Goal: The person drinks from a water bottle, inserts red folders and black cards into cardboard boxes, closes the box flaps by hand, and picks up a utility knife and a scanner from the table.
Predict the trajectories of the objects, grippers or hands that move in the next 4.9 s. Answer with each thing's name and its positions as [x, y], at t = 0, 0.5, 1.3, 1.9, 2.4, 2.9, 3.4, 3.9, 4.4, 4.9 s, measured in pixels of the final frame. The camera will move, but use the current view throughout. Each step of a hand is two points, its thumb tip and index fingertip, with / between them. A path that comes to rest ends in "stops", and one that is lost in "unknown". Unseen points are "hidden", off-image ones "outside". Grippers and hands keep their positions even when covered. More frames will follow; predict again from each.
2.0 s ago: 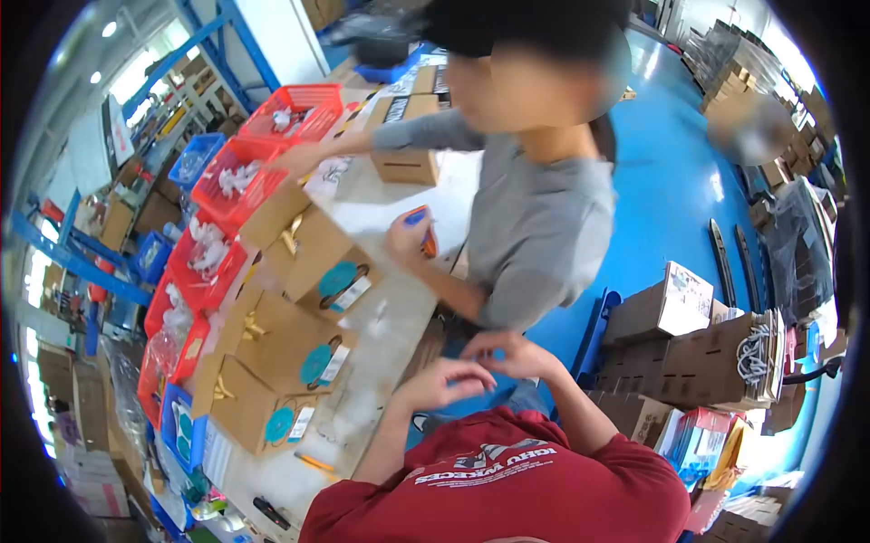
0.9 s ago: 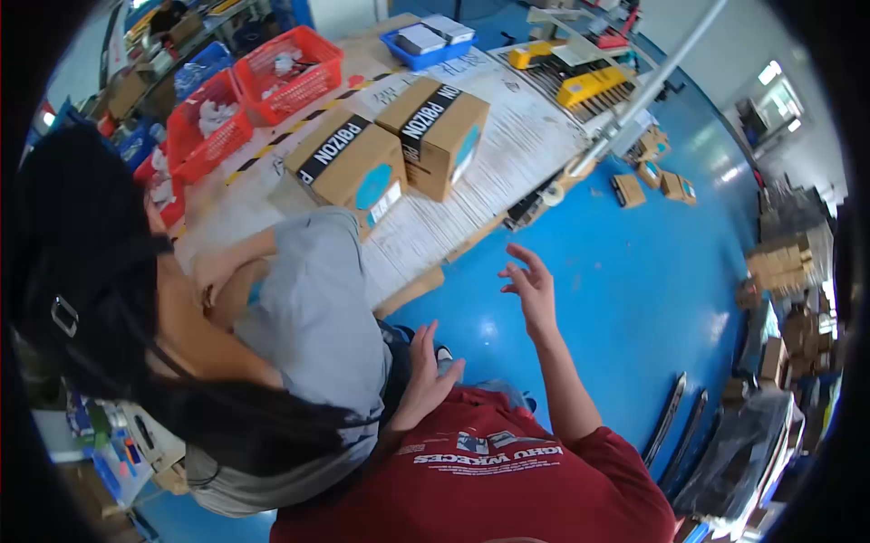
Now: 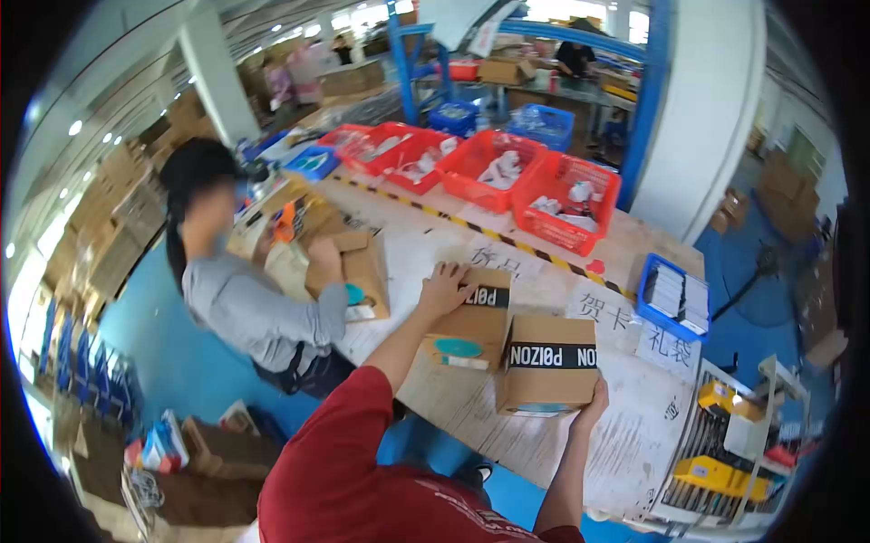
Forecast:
sealed cardboard box with black POIZON tape: [549, 364] [538, 364] [557, 535] hidden hidden hidden hidden hidden hidden hidden
sealed cardboard box with black POIZON tape: [470, 319] [483, 307] [530, 461] hidden hidden hidden hidden hidden hidden hidden
left hand: [472, 286]/[464, 268] [477, 284]/[446, 275] [520, 412]/[527, 414] unknown
right hand: [595, 384]/[598, 372] [600, 353]/[585, 358] [549, 537]/[540, 523] unknown

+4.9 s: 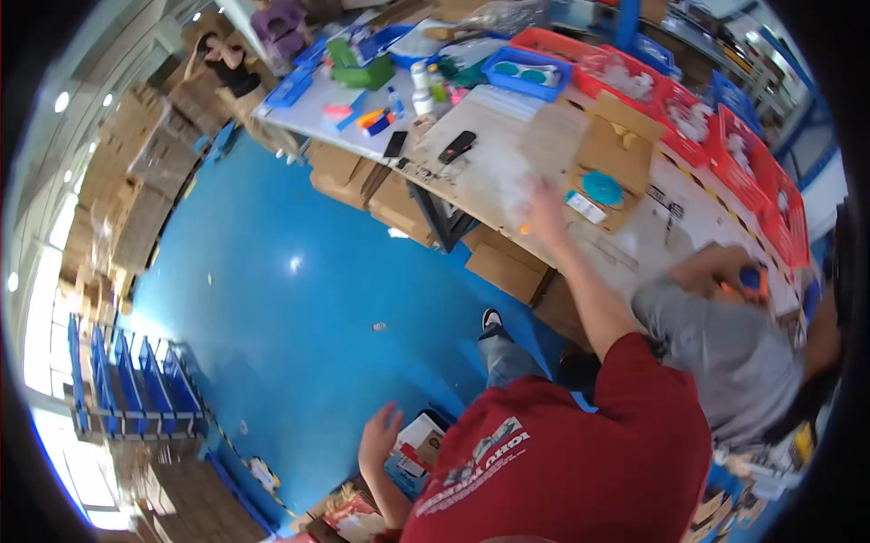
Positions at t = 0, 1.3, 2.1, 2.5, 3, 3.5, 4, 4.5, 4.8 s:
yellow-orange utility knife: [526, 228] [529, 210] [484, 159] [402, 107] [366, 112] [373, 124] [374, 138] [360, 134] [352, 129]
left hand: [400, 416]/[393, 405] [389, 403]/[396, 397] [333, 316]/[340, 319] [316, 273]/[321, 275] [320, 217]/[325, 220] [317, 217]/[322, 221] [323, 211]/[329, 212] [310, 216]/[317, 218] [313, 203]/[319, 209]
right hand: [523, 206]/[523, 181] [525, 212]/[541, 212] [492, 158]/[493, 160] [408, 113]/[412, 111] [368, 118]/[367, 120] [368, 131]/[374, 134] [370, 141]/[378, 144] [359, 137]/[369, 138] [350, 133]/[360, 136]

